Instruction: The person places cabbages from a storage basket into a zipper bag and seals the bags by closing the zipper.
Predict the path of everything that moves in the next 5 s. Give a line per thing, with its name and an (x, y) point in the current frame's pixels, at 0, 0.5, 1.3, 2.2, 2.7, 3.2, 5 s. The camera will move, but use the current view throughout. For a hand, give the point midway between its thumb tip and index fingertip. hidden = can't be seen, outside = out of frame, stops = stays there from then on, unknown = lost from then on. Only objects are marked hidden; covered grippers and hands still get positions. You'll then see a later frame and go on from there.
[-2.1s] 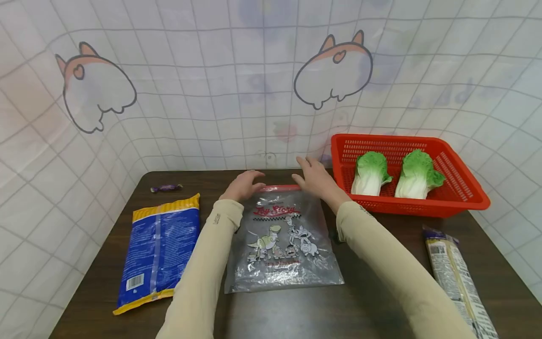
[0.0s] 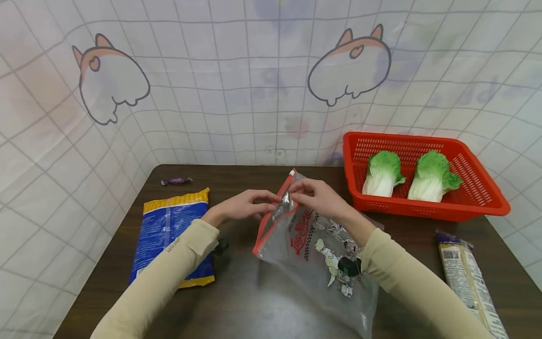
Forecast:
clear zipper bag with red seal and cartoon print: (320, 250) (281, 184) (275, 191) (289, 186) (284, 190) stops
left hand: (276, 201) (273, 134) (299, 185) (286, 167) (287, 169) (289, 170) (293, 171)
right hand: (290, 193) (295, 145) (315, 178) (319, 181) (314, 187) (317, 185) unknown

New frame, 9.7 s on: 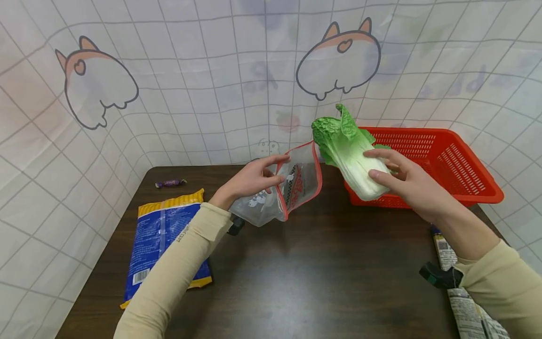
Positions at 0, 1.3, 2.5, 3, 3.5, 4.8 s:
clear zipper bag with red seal and cartoon print: (280, 190) (271, 192) (262, 190) (268, 182) (261, 187) (266, 182)
green and white napa cabbage: (352, 155) (324, 198) (312, 198) (313, 186) (308, 198) (306, 199)
left hand: (287, 168) (284, 166) (289, 173) stops
right hand: (363, 164) (334, 202) (316, 192) (320, 179) (315, 187) (306, 194)

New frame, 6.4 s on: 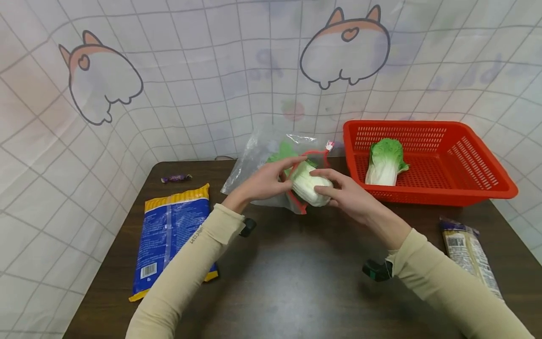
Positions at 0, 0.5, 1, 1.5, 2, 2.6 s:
clear zipper bag with red seal and cartoon print: (271, 169) (280, 186) (281, 187) (287, 187) (295, 177) (291, 169)
green and white napa cabbage: (301, 175) (295, 191) (297, 193) (294, 191) (296, 179) (291, 173)
left hand: (298, 171) (292, 163) (294, 165) (288, 162) (264, 171) (275, 212)
right hand: (309, 181) (329, 168) (327, 171) (314, 167) (317, 129) (316, 126)

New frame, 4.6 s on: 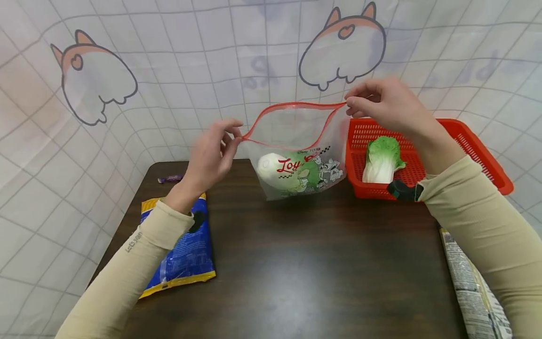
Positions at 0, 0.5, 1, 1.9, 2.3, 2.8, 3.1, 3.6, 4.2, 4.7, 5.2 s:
clear zipper bag with red seal and cartoon print: (296, 153) (307, 170) (304, 178) (306, 166) (309, 166) (312, 162) (313, 164) (284, 170) (283, 183) stops
green and white napa cabbage: (290, 172) (296, 181) (295, 186) (296, 183) (299, 187) (301, 185) (305, 188) (261, 186) (260, 182) stops
left hand: (242, 133) (269, 168) (296, 153) (287, 140) (294, 144) (289, 150) (274, 133) (274, 142) (284, 168) (287, 173) (281, 173)
right hand: (343, 106) (342, 113) (329, 116) (323, 166) (332, 162) (338, 152) (350, 134) (317, 165) (323, 185) stops

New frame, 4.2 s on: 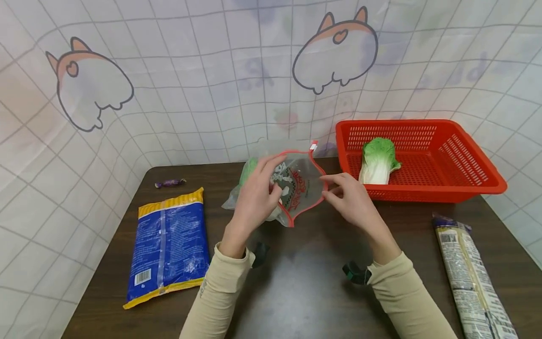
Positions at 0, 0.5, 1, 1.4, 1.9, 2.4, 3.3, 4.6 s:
right hand: (319, 186) (317, 187) (320, 187) (323, 191) (319, 191) (319, 192) (379, 139) (368, 169)

